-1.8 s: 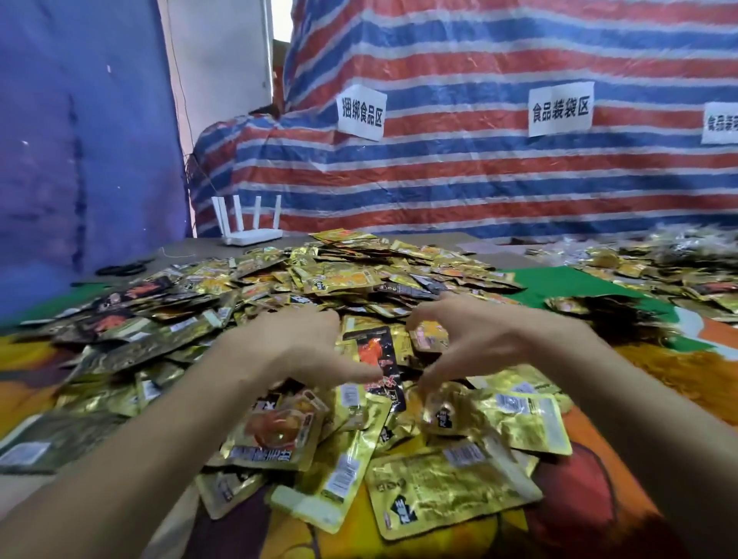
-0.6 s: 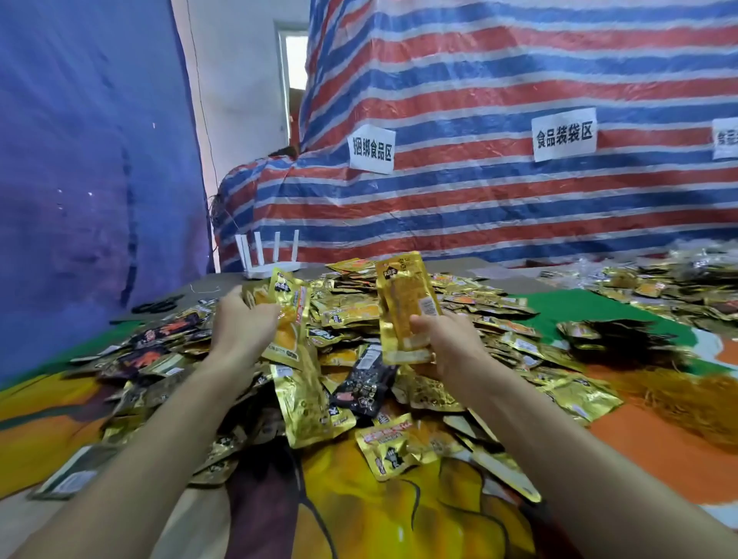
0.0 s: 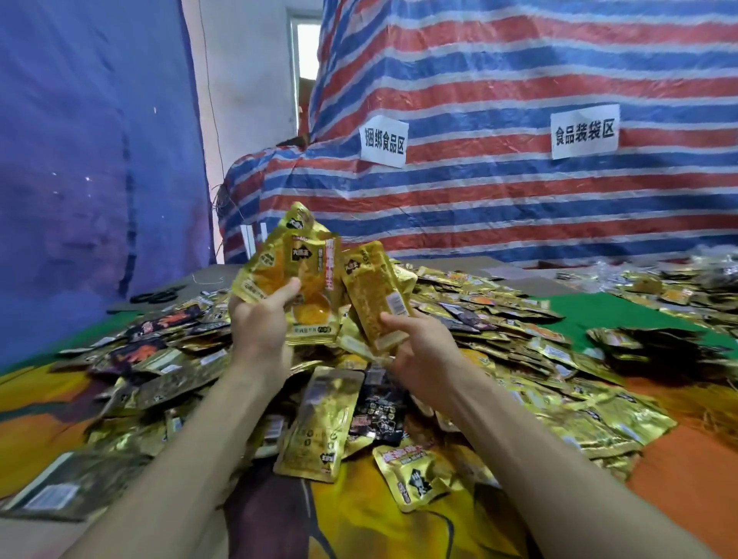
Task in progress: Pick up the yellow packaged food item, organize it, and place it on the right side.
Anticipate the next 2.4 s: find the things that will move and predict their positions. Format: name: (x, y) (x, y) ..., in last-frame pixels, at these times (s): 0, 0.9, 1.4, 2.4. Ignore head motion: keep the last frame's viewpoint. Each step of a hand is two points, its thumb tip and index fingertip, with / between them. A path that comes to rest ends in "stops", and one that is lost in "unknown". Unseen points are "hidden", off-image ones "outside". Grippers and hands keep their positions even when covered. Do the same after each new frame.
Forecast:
stack of yellow snack packets: (311, 282) (368, 310) (390, 309) (384, 323)
left hand: (301, 284)/(294, 273) (353, 320)/(349, 316) (353, 291)/(376, 333) (406, 356)/(378, 313)
right hand: (375, 321)/(370, 310) (388, 331)/(405, 296) (377, 340)/(397, 296) (395, 363)/(369, 328)

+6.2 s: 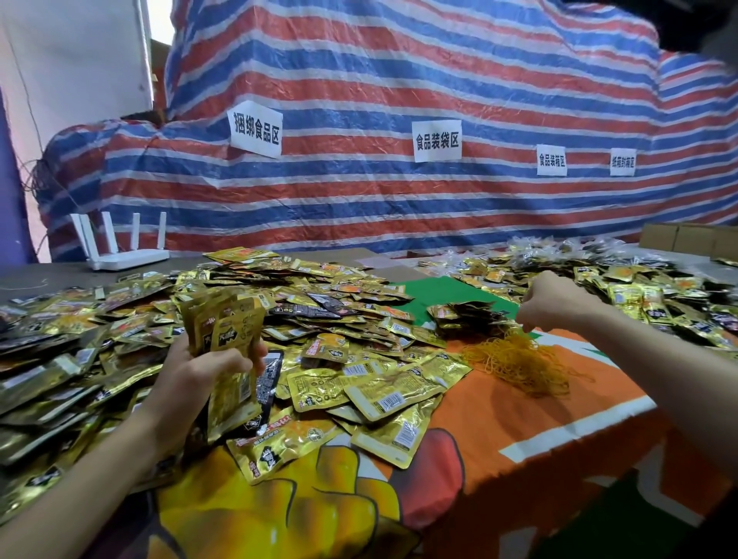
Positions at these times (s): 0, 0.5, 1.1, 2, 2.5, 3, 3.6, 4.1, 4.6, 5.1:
stack of yellow snack packets: (225, 357) (212, 355) (195, 368) (167, 336) (198, 326) (216, 337) (412, 283) (419, 315) stops
thin yellow rubber band: (519, 330) (323, 317) (247, 348) (185, 347) (207, 332) hidden hidden hidden hidden hidden
left hand: (249, 357)/(253, 340) (231, 344)/(261, 321) (215, 355)/(245, 350) (172, 289)/(196, 301) (209, 294)/(249, 304) (223, 306)/(255, 313) (213, 305)/(243, 311) (229, 360)/(229, 345) (181, 376)/(149, 336) (166, 335)/(172, 320)
right hand: (528, 322)/(529, 327) (318, 315)/(319, 318) (266, 328)/(268, 339) (176, 377)/(193, 321) (189, 366)/(220, 297) (187, 391)/(220, 304) (414, 300)/(419, 283) (322, 326)/(326, 297) (313, 376)/(312, 354) (278, 314)/(277, 316)

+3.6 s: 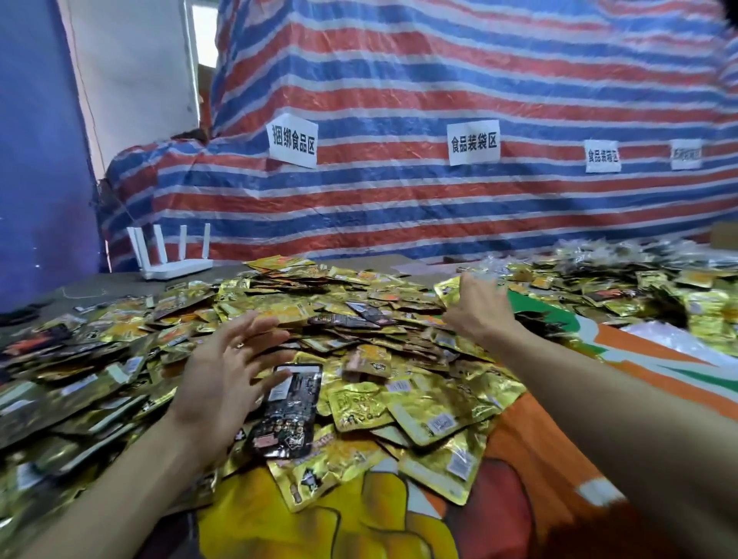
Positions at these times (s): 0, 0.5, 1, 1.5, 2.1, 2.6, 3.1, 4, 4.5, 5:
stack of yellow snack packets: (458, 292) (469, 325) stops
stack of yellow snack packets: hidden hidden hidden (305, 340) (210, 304) (244, 315) (285, 326) (267, 329) (296, 359) (290, 368)
left hand: (253, 317)/(282, 322) (269, 372)/(269, 357) (222, 387)/(192, 346) (208, 345)/(213, 330) (175, 307)/(170, 288) (216, 327)/(222, 311) (247, 324)/(251, 307) (297, 366)/(270, 308) (311, 368)/(296, 325) (313, 370)/(302, 341)
right hand: (459, 309)/(464, 291) (362, 337)/(365, 307) (354, 390)/(352, 366) (318, 325)/(316, 327) (345, 298)/(356, 299) (347, 293)/(346, 294) (364, 277)/(354, 279) (288, 289)/(284, 305) (322, 296)/(294, 308) (303, 300)/(289, 301)

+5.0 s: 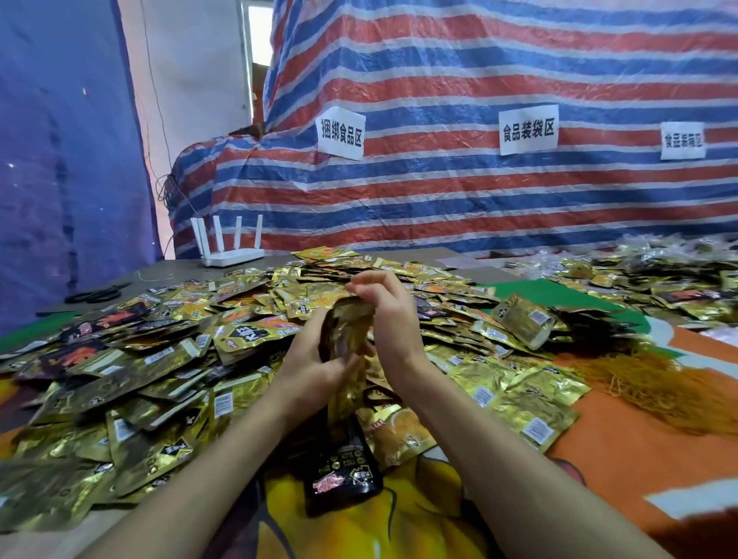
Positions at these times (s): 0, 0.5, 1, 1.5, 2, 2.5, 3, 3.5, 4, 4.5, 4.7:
stack of yellow snack packets: (347, 352) (330, 348) (332, 348) (331, 346) (330, 348) (314, 339) (314, 346) (303, 349) (284, 334) (276, 315) (299, 325)
thin yellow rubber band: hidden hidden hidden (624, 333) (620, 334) (410, 314) (338, 334) (346, 335) (317, 331) (299, 336) hidden
left hand: (369, 354)/(358, 327) (364, 364)/(346, 331) (359, 364)/(345, 335) (359, 363)/(347, 336) (359, 364)/(350, 338) (337, 349)/(348, 308) (334, 358)/(342, 348) (319, 350)/(339, 320) (313, 325)/(325, 321) (301, 294)/(313, 309) (303, 297)/(335, 305)
right hand: (361, 286)/(347, 287) (593, 336)/(592, 339) (649, 347)/(659, 331) (642, 310)/(642, 308) (643, 316)/(641, 310) (407, 311)/(408, 310) (345, 326)/(343, 329) (392, 313)/(391, 318) (343, 330)/(337, 293) (289, 355)/(305, 302) (291, 365)/(306, 306)

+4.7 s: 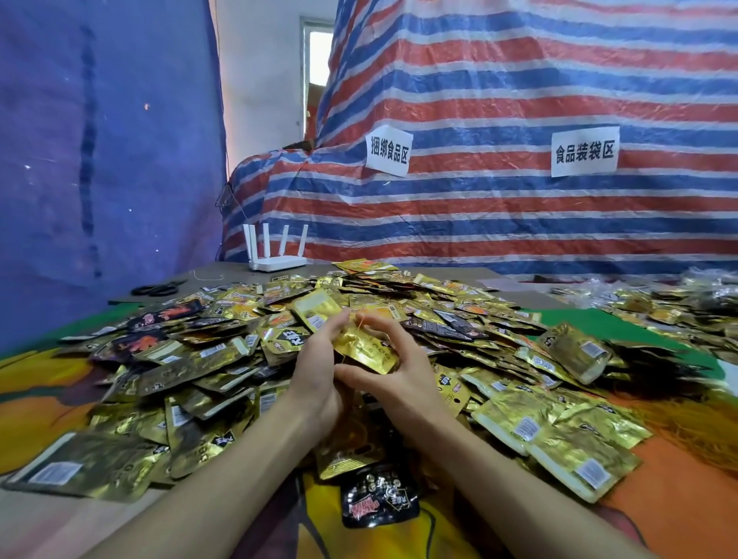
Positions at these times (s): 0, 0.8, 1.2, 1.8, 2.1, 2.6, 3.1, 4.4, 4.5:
stack of yellow snack packets: (348, 334) (364, 332) (522, 286) (633, 311) (606, 328) stops
stack of yellow snack packets: hidden hidden hidden hidden hidden (337, 321) (315, 286) (377, 340) (370, 345)
left hand: (350, 308)/(380, 318) (382, 326)/(396, 332) (379, 336)/(385, 324) (330, 322)/(338, 316) (302, 361)/(299, 319) (298, 333)/(298, 322) (300, 303)/(286, 296) (381, 345)/(379, 330) (377, 346)/(375, 329)
right hand: (335, 372)/(352, 317) (352, 381)/(374, 314) (517, 320)/(546, 275) (570, 321)/(611, 319) (423, 349)/(408, 314) (373, 339)/(372, 316) (382, 310)/(393, 331) (382, 303)/(370, 304) (381, 304)/(368, 298)

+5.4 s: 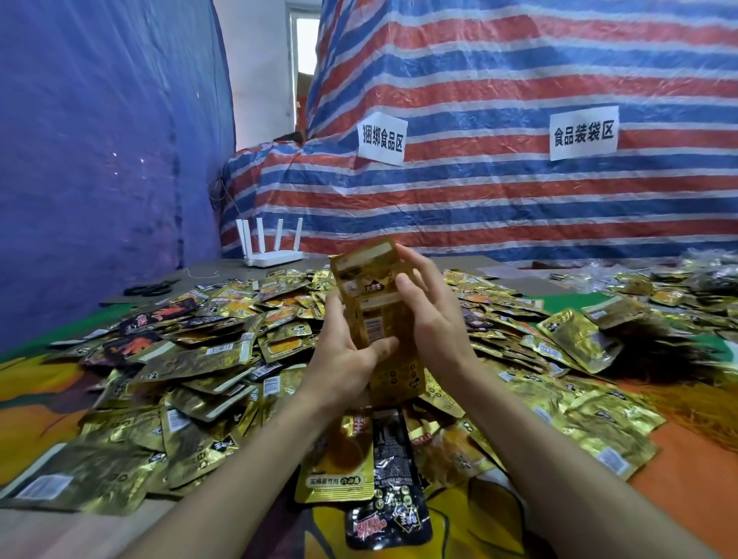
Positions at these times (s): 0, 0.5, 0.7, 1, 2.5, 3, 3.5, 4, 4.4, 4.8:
stack of yellow snack packets: (378, 319) (383, 313) (382, 319) (380, 325) (331, 316) (329, 321) (343, 332) (335, 337) (345, 347) (347, 355)
thin yellow rubber band: hidden hidden hidden hidden hidden hidden (375, 327) (386, 328) (389, 333) (390, 340)
left hand: (393, 335)/(372, 289) (411, 350)/(387, 299) (411, 353)/(384, 312) (407, 354)/(389, 321) (366, 332)/(370, 303) (360, 336)/(361, 299) (364, 346)/(385, 338) (355, 343)/(372, 326) (364, 345)/(386, 314) (362, 352)/(381, 319)
right hand: (403, 278)/(396, 246) (409, 270)/(372, 292) (396, 262)/(367, 301) (391, 266)/(367, 298) (631, 358)/(633, 351) (617, 362)/(628, 367) (383, 319)/(390, 344) (398, 317)/(399, 336) (394, 323)/(379, 338) (425, 325)/(418, 341)

